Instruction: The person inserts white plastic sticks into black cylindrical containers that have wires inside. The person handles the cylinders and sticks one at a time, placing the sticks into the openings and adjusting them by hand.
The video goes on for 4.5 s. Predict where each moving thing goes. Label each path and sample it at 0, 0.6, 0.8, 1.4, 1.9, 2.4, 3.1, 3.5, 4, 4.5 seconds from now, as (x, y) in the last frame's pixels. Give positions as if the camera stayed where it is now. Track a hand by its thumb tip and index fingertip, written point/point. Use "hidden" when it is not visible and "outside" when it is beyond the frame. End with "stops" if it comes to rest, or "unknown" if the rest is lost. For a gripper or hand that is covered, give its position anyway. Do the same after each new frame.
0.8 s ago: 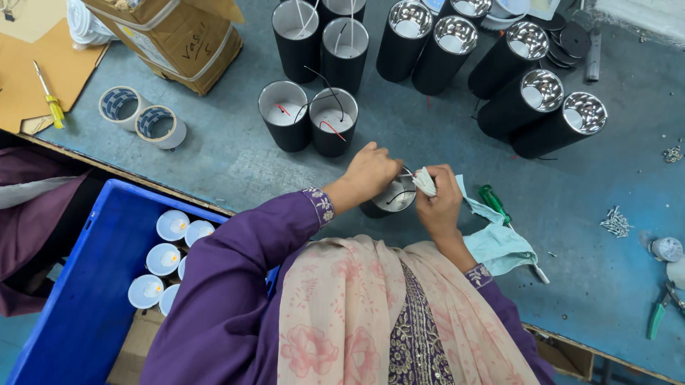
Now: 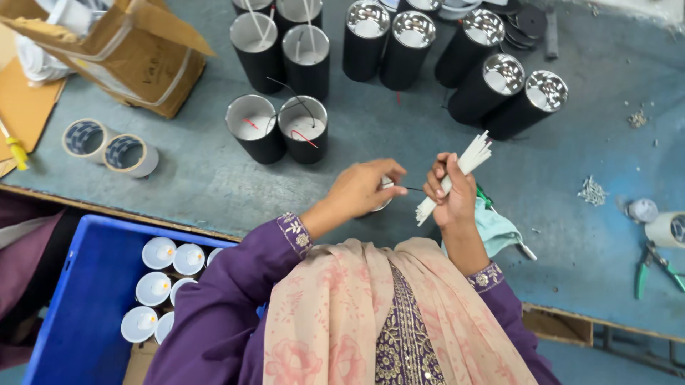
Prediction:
bundle of white plastic sticks: (453, 179) (442, 185) (445, 188) (489, 210) (474, 211) (474, 212) (479, 208) (477, 209) (486, 198) (466, 185)
single white plastic stick: hidden (410, 190) (416, 180) (463, 199) (455, 195) (455, 194) (457, 192) (456, 192) (454, 189) (450, 178)
left hand: (401, 194)/(397, 177) (400, 195)/(393, 191) (397, 186)/(392, 182) (412, 195)/(407, 195) (411, 193)/(410, 194) (411, 193)/(409, 194) (411, 192)/(409, 194) (411, 193)/(408, 194) (411, 192)/(409, 193) (381, 178)/(384, 175)
right hand: (456, 157)/(442, 159) (445, 164)/(428, 167) (434, 172)/(428, 173) (474, 190)/(472, 193) (464, 188)/(460, 190) (463, 190)/(460, 193) (466, 188)/(464, 191) (464, 187)/(462, 192) (462, 182)/(460, 184) (434, 176)/(438, 173)

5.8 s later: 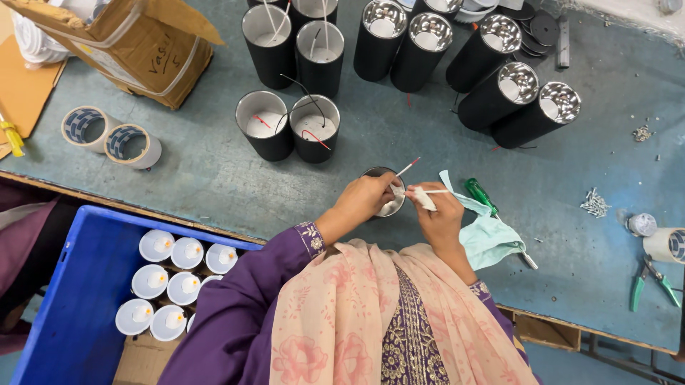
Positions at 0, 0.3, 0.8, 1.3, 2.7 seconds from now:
black cylindrical container with wires: (381, 192) (381, 192) (381, 192) (381, 192) (390, 142)
bundle of white plastic sticks: (424, 199) (432, 189) (409, 199) (410, 195) (482, 197)
single white plastic stick: (428, 192) (434, 183) (413, 190) (415, 188) (422, 120)
left hand: (394, 196)/(395, 185) (385, 199)/(392, 193) (389, 204)/(387, 200) (391, 200)/(390, 195) (386, 158)/(384, 153)
right hand: (410, 194)/(413, 190) (417, 187)/(421, 180) (413, 198)/(411, 189) (397, 197)/(405, 187) (463, 185)/(456, 186)

